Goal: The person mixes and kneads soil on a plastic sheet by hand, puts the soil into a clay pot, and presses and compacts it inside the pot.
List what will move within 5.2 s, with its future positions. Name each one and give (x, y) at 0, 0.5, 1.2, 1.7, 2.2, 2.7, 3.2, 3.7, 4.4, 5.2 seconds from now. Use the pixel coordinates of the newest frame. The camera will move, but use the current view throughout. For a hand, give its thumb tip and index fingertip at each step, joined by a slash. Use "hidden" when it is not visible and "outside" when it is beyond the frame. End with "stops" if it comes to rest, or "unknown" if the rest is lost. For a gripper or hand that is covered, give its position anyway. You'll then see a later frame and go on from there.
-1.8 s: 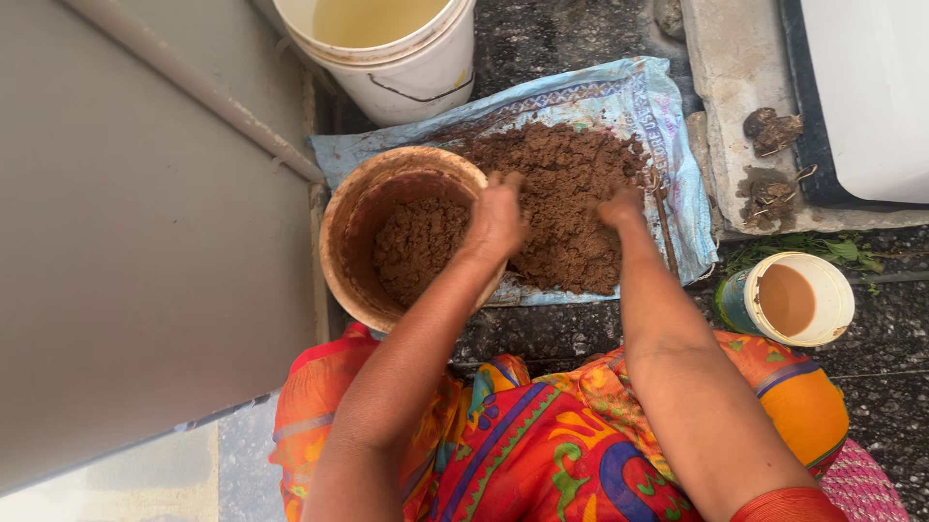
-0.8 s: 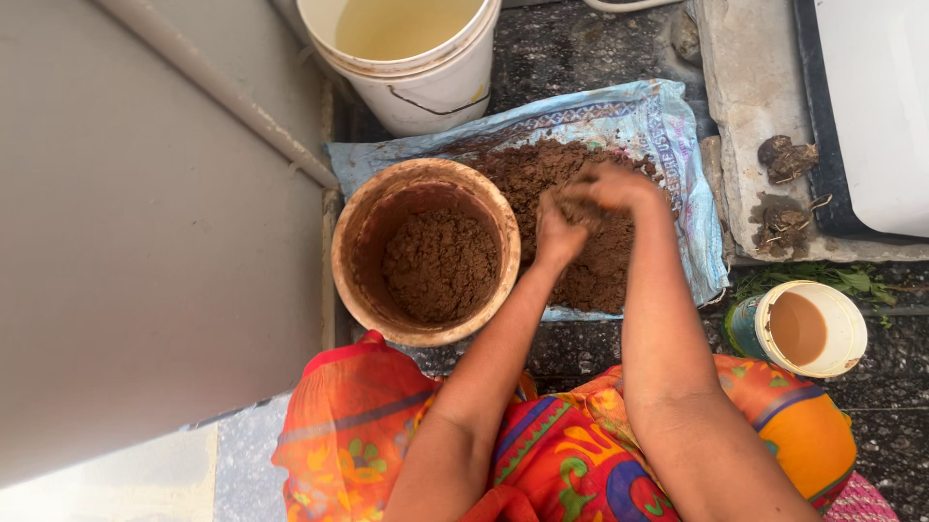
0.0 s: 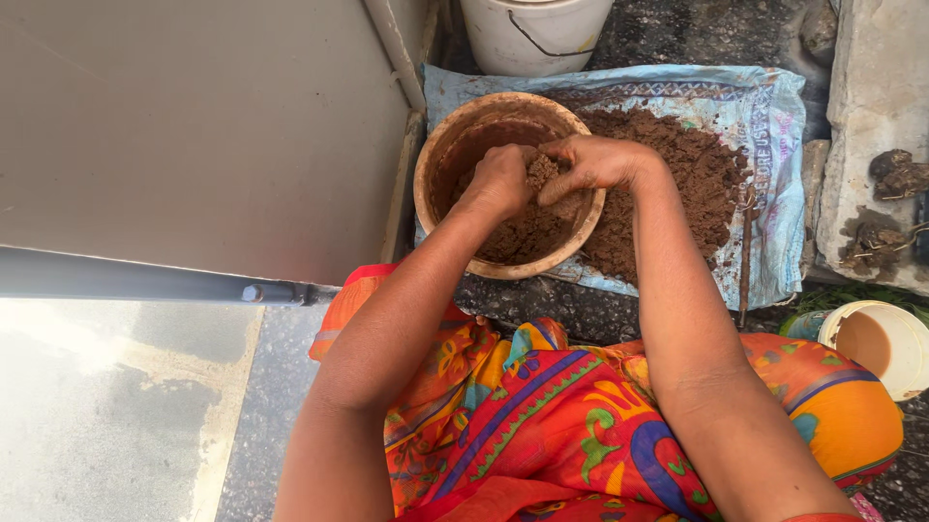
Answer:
clump of moist brown soil: (546, 175) (532, 204) (530, 196) (545, 165) (549, 164) (542, 206) (529, 224) (499, 186) (537, 135) hidden
left hand: (527, 185)/(540, 155) (509, 223)/(500, 203) (491, 214)/(481, 199) (484, 209)/(493, 201) (508, 181)/(516, 172) (513, 221)/(518, 212) (509, 246)/(506, 232) (475, 180)/(476, 174) (476, 145)/(485, 149) (502, 170)/(517, 146)
right hand: (540, 206)/(544, 147) (530, 226)/(548, 203) (531, 224)/(531, 189) (562, 175)/(557, 164) (582, 169)/(572, 164) (555, 222)/(557, 196) (544, 222)/(536, 210) (493, 200)/(489, 182) (525, 140)/(537, 117) (570, 135)/(561, 123)

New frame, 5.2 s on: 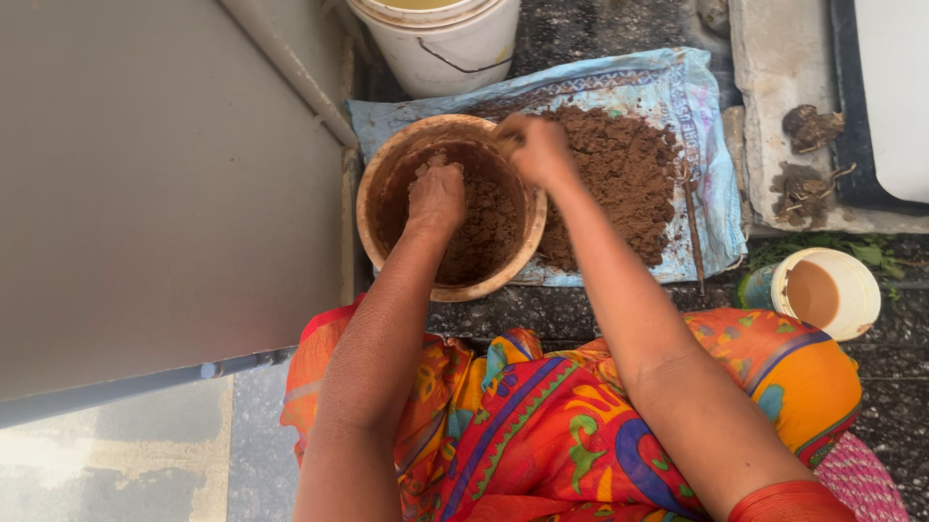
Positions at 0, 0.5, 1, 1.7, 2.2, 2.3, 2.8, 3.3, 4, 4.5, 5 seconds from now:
clump of moist brown soil: hidden hidden (610, 235) (587, 216) (551, 133) (515, 136) (460, 152) (462, 148) (464, 173) (477, 205) (455, 225)
left hand: (447, 197)/(457, 171) (518, 174)/(535, 149) (600, 249)/(588, 213) (576, 189)/(575, 191) (536, 164)/(534, 126) (510, 161)/(497, 120) (454, 174)/(443, 150) (424, 168)/(423, 124) (429, 198)/(427, 160) (445, 242)/(441, 220) (419, 236)/(429, 223)
right hand: (505, 152)/(494, 142) (616, 213)/(665, 215) (620, 226)/(664, 227) (576, 192)/(588, 186) (551, 119)/(584, 82) (514, 129)/(546, 87) (466, 168)/(465, 108) (466, 170)/(493, 113) (474, 189)/(472, 135) (495, 230)/(485, 183) (463, 261)/(485, 233)

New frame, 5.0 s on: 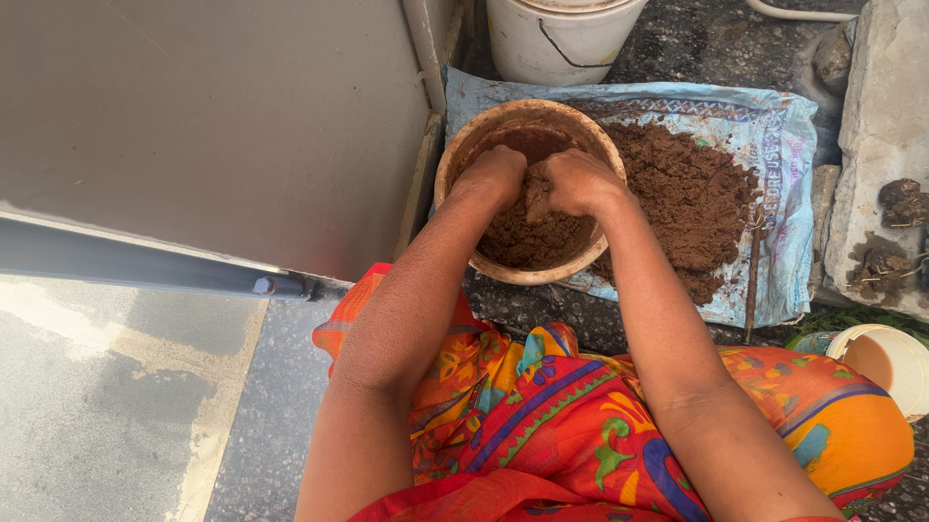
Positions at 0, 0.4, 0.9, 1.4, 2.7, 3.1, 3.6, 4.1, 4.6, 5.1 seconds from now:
clump of moist brown soil: (537, 188) (532, 184) (531, 151) (581, 157) (573, 135) (550, 178) (545, 179) (539, 175) hidden hidden
left hand: (498, 191)/(510, 182) (495, 175)/(499, 170) (489, 157)/(494, 149) (488, 205)/(496, 193) (528, 134)/(548, 122) (519, 178)/(526, 172) (520, 187)/(522, 183) (515, 182)/(519, 179) (620, 177)/(641, 147) (645, 231)/(621, 196)
right hand: (537, 223)/(563, 203) (542, 196)/(533, 169) (537, 172)/(546, 121) (594, 170)/(588, 151) (578, 139)/(575, 119) (552, 194)/(552, 165) (557, 181)/(551, 168) (544, 188)/(536, 155) (714, 195)/(726, 180) (665, 244)/(694, 243)

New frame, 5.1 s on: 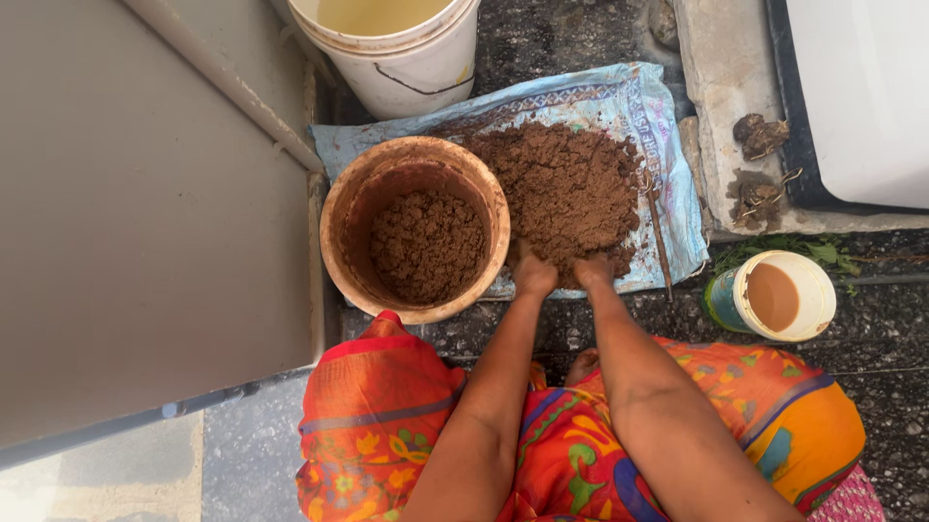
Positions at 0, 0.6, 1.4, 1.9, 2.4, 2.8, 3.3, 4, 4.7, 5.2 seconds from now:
clump of moist brown soil: (565, 265) (549, 254) (581, 190) (475, 222) (446, 231) (434, 224) (396, 238) (399, 304) (433, 295) (444, 280)
left hand: (550, 263)/(517, 233) (541, 235)/(543, 251) (580, 219)/(556, 185) (443, 247)/(444, 217) (394, 265)/(402, 247) (376, 252)/(385, 244) (365, 269)/(369, 256) (368, 303)/(372, 283) (396, 324)/(402, 308) (416, 325)/(423, 305)
right hand: (577, 260)/(605, 247) (547, 231)/(556, 233) (593, 196)/(607, 158) (475, 232)/(502, 175) (451, 252)/(466, 201) (463, 232)/(450, 191) (406, 251)/(395, 209) (400, 343)/(394, 306) (445, 319)/(441, 295) (470, 281)/(454, 272)

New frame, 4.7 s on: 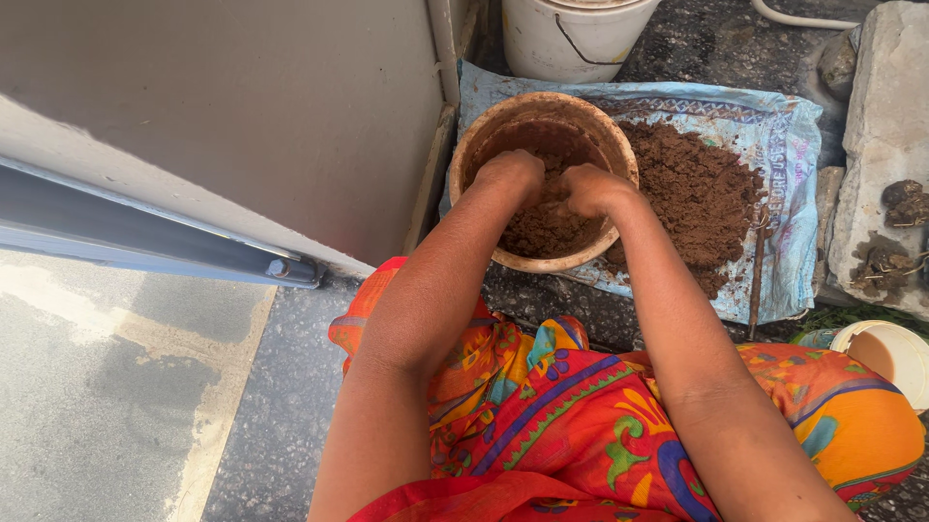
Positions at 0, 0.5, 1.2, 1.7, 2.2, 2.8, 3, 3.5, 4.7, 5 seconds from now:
clump of moist brown soil: (555, 188) (570, 179) (565, 159) (583, 129) (584, 126) (586, 133) (592, 126) (574, 152) hidden hidden
clump of moist brown soil: hidden hidden hidden hidden hidden hidden hidden hidden (638, 222) (689, 198)
left hand: (517, 198)/(523, 191) (534, 205)/(543, 193) (512, 177)/(522, 170) (511, 177)/(519, 170) (522, 165)/(529, 154) (516, 166)/(521, 155) (520, 162)/(524, 151) (535, 149)/(540, 143) (634, 195)/(659, 221) (666, 171)/(675, 180)
right hand: (556, 215)/(555, 197) (589, 191)/(574, 181) (562, 146)/(566, 164) (567, 153)/(579, 113) (589, 125)/(585, 117) (598, 157)/(595, 111) (580, 147)/(593, 117) (585, 173)/(570, 148) (634, 218)/(646, 205) (677, 167)/(677, 172)

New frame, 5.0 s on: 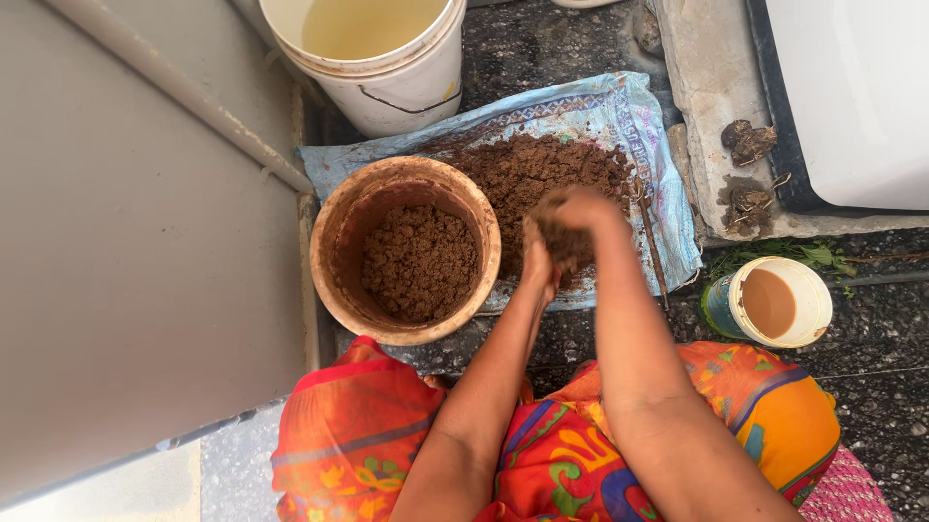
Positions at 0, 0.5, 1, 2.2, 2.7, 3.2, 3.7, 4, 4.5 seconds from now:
clump of moist brown soil: (560, 232) (526, 188) (428, 239) (432, 207) (417, 227) (429, 223) (394, 247) (387, 277) (389, 327)
left hand: (527, 218)/(543, 215) (511, 211)/(494, 150) (399, 273)/(391, 204) (377, 259)/(368, 206) (361, 256)/(369, 229) (360, 272)/(369, 250) (354, 265)/(357, 248) (348, 269)/(345, 250) (351, 274)/(352, 259)
right hand: (535, 212)/(540, 211) (525, 162)/(541, 142) (408, 237)/(425, 190) (441, 210)/(463, 159) (423, 233)/(444, 192) (459, 224)/(456, 178) (393, 260)/(403, 212) (364, 310)/(370, 259) (392, 352)/(382, 319)

